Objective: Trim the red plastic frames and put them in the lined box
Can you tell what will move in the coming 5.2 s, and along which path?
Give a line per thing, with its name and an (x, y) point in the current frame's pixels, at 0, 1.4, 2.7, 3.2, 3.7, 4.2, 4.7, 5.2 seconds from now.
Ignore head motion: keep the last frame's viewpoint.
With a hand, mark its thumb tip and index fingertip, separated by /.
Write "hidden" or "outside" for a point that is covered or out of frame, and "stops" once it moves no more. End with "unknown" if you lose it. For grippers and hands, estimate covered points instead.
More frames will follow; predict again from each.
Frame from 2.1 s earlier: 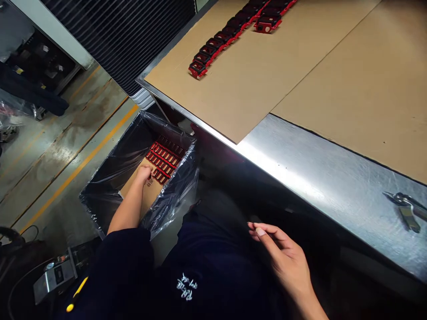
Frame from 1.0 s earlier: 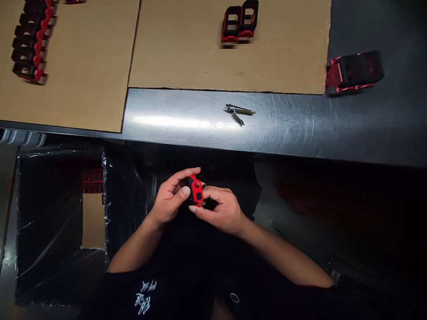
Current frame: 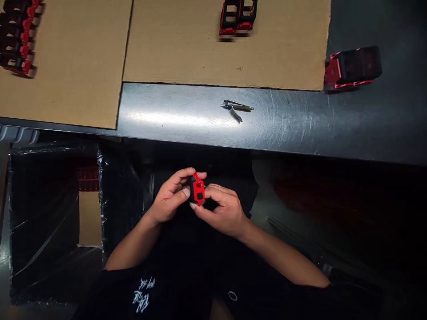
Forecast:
metal nail clipper: (236, 108) (236, 108) (236, 108) (236, 108) (236, 108) (236, 108) (236, 108) (226, 181)
red and black plastic frame: (197, 190) (201, 191) (198, 193) (196, 191) (213, 188) (203, 193) (189, 193) (196, 198)
left hand: (189, 191)/(195, 172) (194, 199)/(197, 166) (208, 207)/(184, 171) (202, 201)/(183, 174) (172, 200)/(177, 200) (209, 206)/(204, 171) (197, 214)/(185, 172) (206, 222)/(193, 172)
right hand: (193, 201)/(196, 205) (201, 202)/(200, 204) (206, 199)/(199, 183) (202, 200)/(198, 183) (215, 187)/(206, 183) (204, 189)/(201, 186) (230, 136)/(239, 116) (231, 185)/(226, 174)

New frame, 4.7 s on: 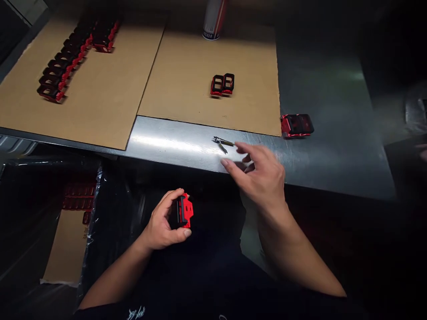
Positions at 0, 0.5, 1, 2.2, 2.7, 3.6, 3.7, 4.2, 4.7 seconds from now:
metal nail clipper: (222, 143) (215, 201) (213, 228) (209, 229) (222, 151) (227, 143) (229, 142) stops
red and black plastic frame: (184, 212) (191, 214) (200, 219) (196, 218) (179, 212) (182, 216) (183, 217) (185, 216) (186, 215)
left hand: (190, 232)/(182, 191) (199, 238)/(190, 191) (203, 239)/(197, 195) (201, 244)/(197, 194) (190, 237)/(174, 199) (194, 237)/(174, 205) (194, 238)/(175, 206) (194, 244)/(179, 205) (195, 243)/(183, 195)
right hand: (219, 163)/(226, 150) (221, 204)/(217, 194) (211, 237)/(205, 237) (210, 238)/(203, 236) (221, 158)/(225, 157) (224, 151)/(228, 152) (224, 149)/(230, 147) (197, 225)/(187, 225) (190, 230)/(185, 222)

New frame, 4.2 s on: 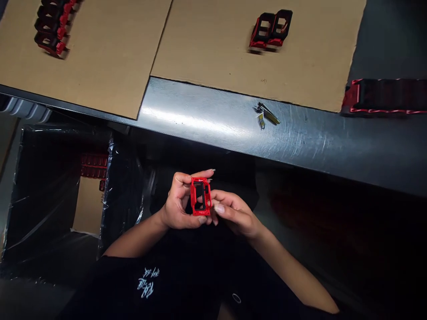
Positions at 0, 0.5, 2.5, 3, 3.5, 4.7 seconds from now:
red and black plastic frame: (201, 196) (203, 196) (99, 189) (99, 183) stops
red and black plastic frame: outside outside outside outside outside (246, 117)
red and black plastic frame: (408, 96) (408, 96) (408, 96) (408, 96) (416, 77) (218, 120)
left hand: (209, 225)/(194, 184) (209, 224)/(200, 174) (97, 183)/(94, 184) unknown
right hand: (215, 207)/(201, 205) (206, 212)/(199, 202) (187, 191)/(190, 187) (208, 184)/(206, 183) (423, 98)/(424, 80) (230, 163)/(238, 121)

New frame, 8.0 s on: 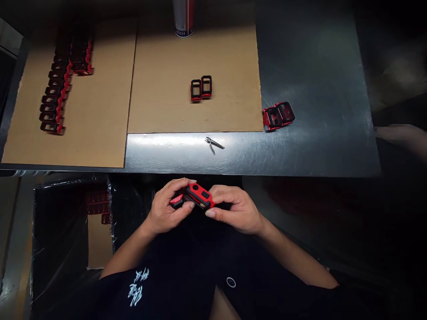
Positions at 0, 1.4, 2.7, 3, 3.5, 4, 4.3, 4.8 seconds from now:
red and black plastic frame: (199, 196) (202, 201) (203, 206) (205, 204) (205, 202) (212, 202) (209, 205) (206, 198)
red and black plastic frame: (177, 201) (188, 207) (189, 211) (191, 210) (188, 208) (189, 212) (190, 214) (187, 202)
left hand: (192, 203)/(190, 180) (209, 217)/(204, 179) (207, 225)/(208, 188) (210, 224)/(207, 186) (207, 223)/(199, 181) (203, 211)/(195, 205) (210, 225)/(196, 197) (211, 220)/(195, 175)
right hand: (206, 213)/(204, 211) (217, 180)/(211, 194) (218, 210)/(210, 210) (209, 220)/(208, 216) (209, 217)/(209, 215) (207, 212)/(201, 200) (212, 211)/(200, 202) (214, 197)/(205, 198)

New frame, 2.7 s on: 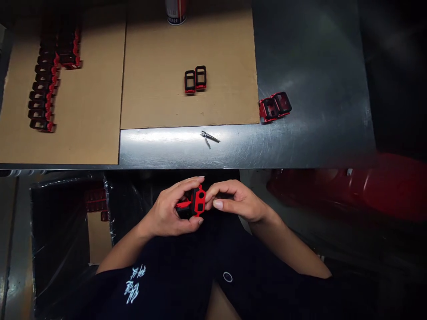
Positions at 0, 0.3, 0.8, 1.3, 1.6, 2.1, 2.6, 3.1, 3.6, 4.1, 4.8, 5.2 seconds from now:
metal nail clipper: (209, 137) (209, 137) (209, 137) (209, 137) (209, 137) (209, 137) (209, 137) (209, 137) (215, 188) (217, 211) (213, 212) (207, 211)
red and black plastic frame: (198, 201) (200, 199) (199, 197) (206, 196) (203, 200) (201, 193) (193, 186) (180, 187) (196, 198) (201, 201) (199, 201) (194, 200)
red and black plastic frame: (183, 206) (186, 205) (183, 203) (184, 207) (184, 209) (182, 197) (179, 192) (168, 196) (179, 206) (184, 207) (181, 207) (180, 206)
left hand: (202, 219)/(202, 182) (205, 218)/(202, 180) (203, 217)/(193, 175) (199, 206)/(187, 199) (206, 219)/(188, 191) (206, 215)/(189, 170) (189, 201)/(196, 177) (186, 212)/(179, 173) (200, 219)/(191, 180) (205, 222)/(200, 182) (204, 222)/(198, 183) (197, 214)/(193, 178)
right hand: (212, 204)/(205, 204) (203, 215)/(203, 211) (203, 212)/(204, 209) (202, 207)/(196, 195) (206, 206)/(195, 196) (208, 191)/(200, 192) (197, 192)/(190, 191) (207, 152)/(211, 139) (221, 190)/(215, 183) (213, 219)/(212, 218) (210, 220)/(206, 220) (208, 217)/(201, 219)

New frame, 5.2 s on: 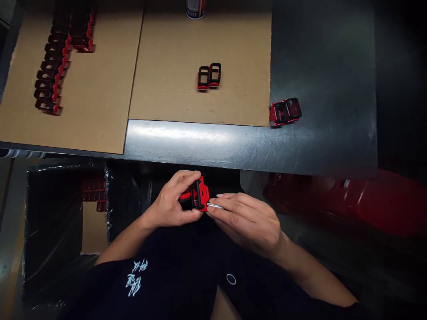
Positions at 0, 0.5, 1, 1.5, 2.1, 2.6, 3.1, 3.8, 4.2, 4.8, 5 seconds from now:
metal nail clipper: (215, 206) (222, 128) stops
red and black plastic frame: (200, 195) (181, 192) (186, 194) (195, 205) (198, 209) (198, 211) (197, 211) (198, 213) (199, 214) stops
red and black plastic frame: (185, 199) (168, 197) (172, 198) (180, 209) (183, 211) (182, 214) (180, 213) (181, 214) (182, 215) (183, 218) (184, 218)
left hand: (201, 210)/(202, 173) (192, 216)/(176, 175) (197, 215)/(180, 177) (201, 216)/(191, 194) (204, 218)/(198, 195) (202, 220)/(197, 199) (201, 220)/(196, 198) (205, 226)/(198, 199) (205, 231)/(200, 200) (207, 235)/(203, 202) (207, 232)/(204, 202)
right hand: (213, 212)/(207, 214) (218, 133)/(223, 135) (209, 175)/(208, 177) (197, 200)/(194, 204) (206, 205)/(197, 212) (199, 205)/(199, 213) (199, 206)/(197, 212) (209, 211)/(198, 218) (209, 212)/(201, 221) (211, 215)/(203, 226) (209, 214)/(207, 225)

